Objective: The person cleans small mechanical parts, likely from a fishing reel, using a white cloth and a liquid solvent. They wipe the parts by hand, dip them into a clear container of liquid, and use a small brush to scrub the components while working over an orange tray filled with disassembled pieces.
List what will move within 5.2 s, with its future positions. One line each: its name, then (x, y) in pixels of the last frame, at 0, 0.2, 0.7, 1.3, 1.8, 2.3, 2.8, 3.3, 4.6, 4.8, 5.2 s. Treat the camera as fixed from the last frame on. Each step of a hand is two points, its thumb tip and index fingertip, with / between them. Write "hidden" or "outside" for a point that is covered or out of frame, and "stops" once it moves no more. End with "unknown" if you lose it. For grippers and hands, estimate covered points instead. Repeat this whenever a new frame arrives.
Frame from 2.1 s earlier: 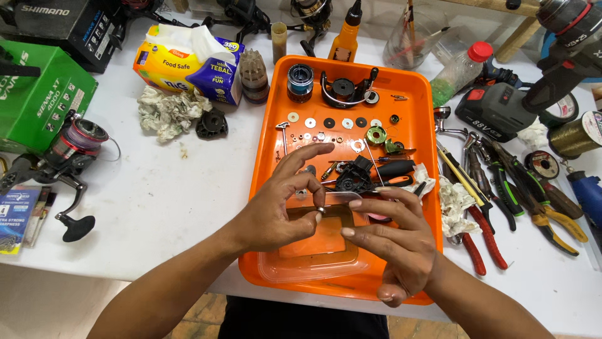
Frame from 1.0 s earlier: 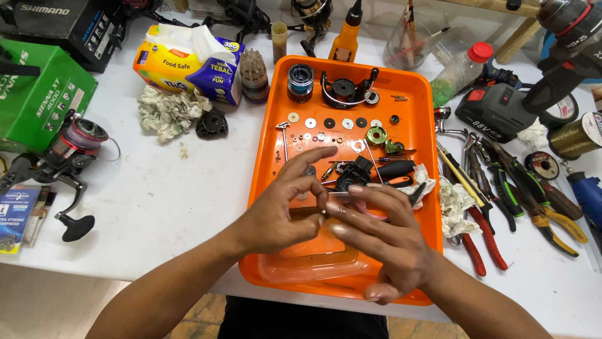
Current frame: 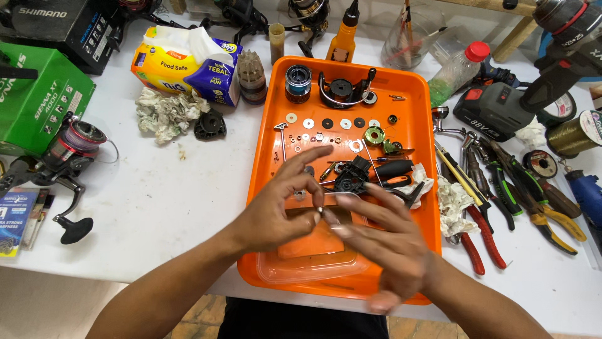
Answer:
small silver ball bearing: (320, 210) (315, 204) hidden hidden hidden (319, 220) (324, 228) (326, 228) (328, 215) (324, 212) (326, 226)
left hand: (314, 214)/(317, 210) (308, 211)/(311, 206) (301, 216)/(308, 208) (309, 209)/(308, 211) (312, 210)/(309, 207) (315, 225)/(320, 216) (327, 235)/(333, 221) (324, 230)/(329, 222) (325, 219)/(323, 216) (320, 216)/(319, 214) (327, 225)/(327, 222)
right hand: (377, 307)/(338, 234) (388, 294)/(345, 226) (382, 286)/(345, 223) (375, 283)/(341, 224) (365, 278)/(338, 221) (348, 289)/(324, 235) (352, 304)/(321, 239) (356, 306)/(328, 240) (369, 304)/(341, 235) (386, 312)/(343, 232) (358, 310)/(334, 235)

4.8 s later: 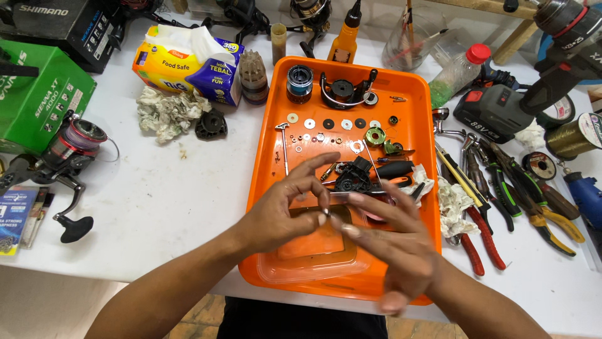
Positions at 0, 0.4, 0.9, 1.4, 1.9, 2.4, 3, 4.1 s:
small silver ball bearing: (326, 212) (328, 227) (328, 225) (325, 215) (322, 206) stops
right hand: (388, 312)/(345, 232) (360, 310)/(336, 235) (363, 311)/(334, 235) (380, 314)/(339, 236) (394, 303)/(350, 236) (386, 301)/(348, 234) (401, 293)/(353, 225) (386, 264)/(358, 213)

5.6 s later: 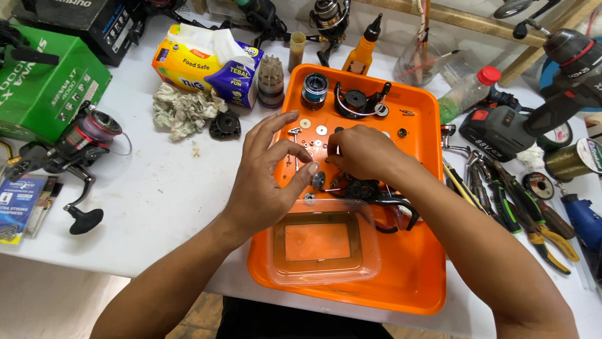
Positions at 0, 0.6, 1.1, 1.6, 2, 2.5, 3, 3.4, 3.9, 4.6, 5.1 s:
small silver ball bearing: hidden hidden hidden (327, 227) (339, 228) (339, 227) (334, 224) (338, 221) (346, 229) (343, 221) (330, 200)
left hand: (313, 167)/(307, 162) (306, 211)/(302, 198) (300, 206)/(301, 201) (297, 207)/(300, 189) (331, 232)/(329, 225) (336, 231)/(338, 226) (331, 226)/(333, 222) (335, 222)/(335, 221) (343, 233)/(344, 225) (339, 221)/(344, 217) (322, 205)/(329, 199)
right hand: (336, 156)/(334, 157) (342, 215)/(340, 213) (337, 213)/(325, 216) (330, 229)/(327, 226) (341, 228)/(338, 224) (353, 241)/(351, 229) (369, 305)/(350, 245) (386, 309)/(367, 239) (364, 323)/(356, 238) (366, 321)/(364, 233) (388, 302)/(375, 224)

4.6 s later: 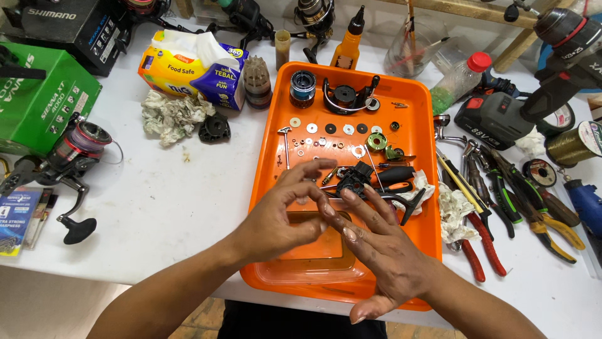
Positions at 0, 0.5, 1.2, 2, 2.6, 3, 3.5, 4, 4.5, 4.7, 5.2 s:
small silver ball bearing: (326, 221) (314, 200) hidden hidden hidden hidden hidden hidden hidden hidden (338, 233)
left hand: (323, 221)/(327, 217) (307, 205)/(313, 200) (302, 209)/(300, 214) (307, 206)/(300, 211) (303, 212)/(304, 217) (305, 206)/(297, 217) (309, 211)/(299, 217) (316, 216)/(327, 213) (316, 219)/(310, 220) (318, 216)/(308, 216) (334, 229)/(336, 231)
right hand: (353, 322)/(344, 233) (372, 302)/(355, 224) (374, 278)/(354, 213) (373, 278)/(353, 214) (369, 280)/(350, 217) (369, 280)/(350, 216) (368, 279)/(349, 215) (367, 279)/(350, 213) (367, 279)/(349, 213) (364, 277)/(347, 212) (334, 233)/(342, 222)

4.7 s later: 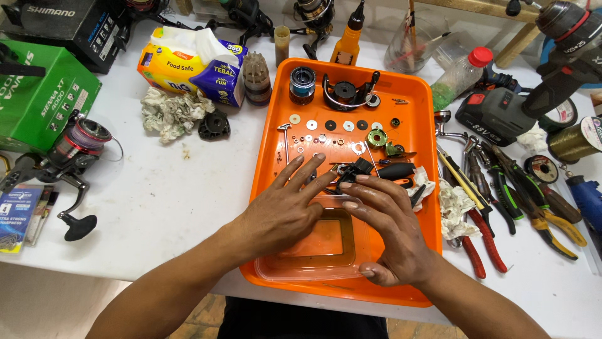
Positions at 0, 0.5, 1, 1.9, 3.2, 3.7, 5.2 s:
small silver ball bearing: hidden (337, 228) (339, 226) (339, 227) hidden hidden (311, 226)
left hand: (318, 212)/(308, 211) (334, 224)/(336, 226) (337, 229)/(338, 227) (337, 229)/(340, 226) (319, 224)/(341, 214) (318, 226)/(335, 215) (301, 228)/(308, 227)
right hand: (364, 271)/(347, 206) (334, 228)/(342, 217) (344, 229)/(343, 222) (343, 227)/(345, 223) (347, 208)/(339, 197) (348, 203)/(348, 188) (460, 97)/(450, 98)

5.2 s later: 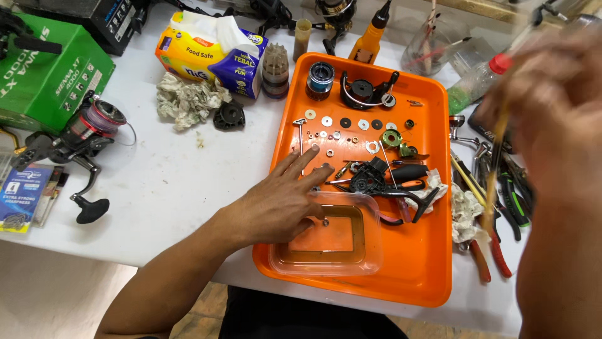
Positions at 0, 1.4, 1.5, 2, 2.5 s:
long wooden-handled paintbrush: (497, 151) (441, 204) (441, 206) (438, 214) (434, 210)
left hand: (317, 224)/(323, 223) (317, 250)/(336, 225) stops
right hand: (495, 104)/(486, 103) (350, 222)/(346, 213) stops

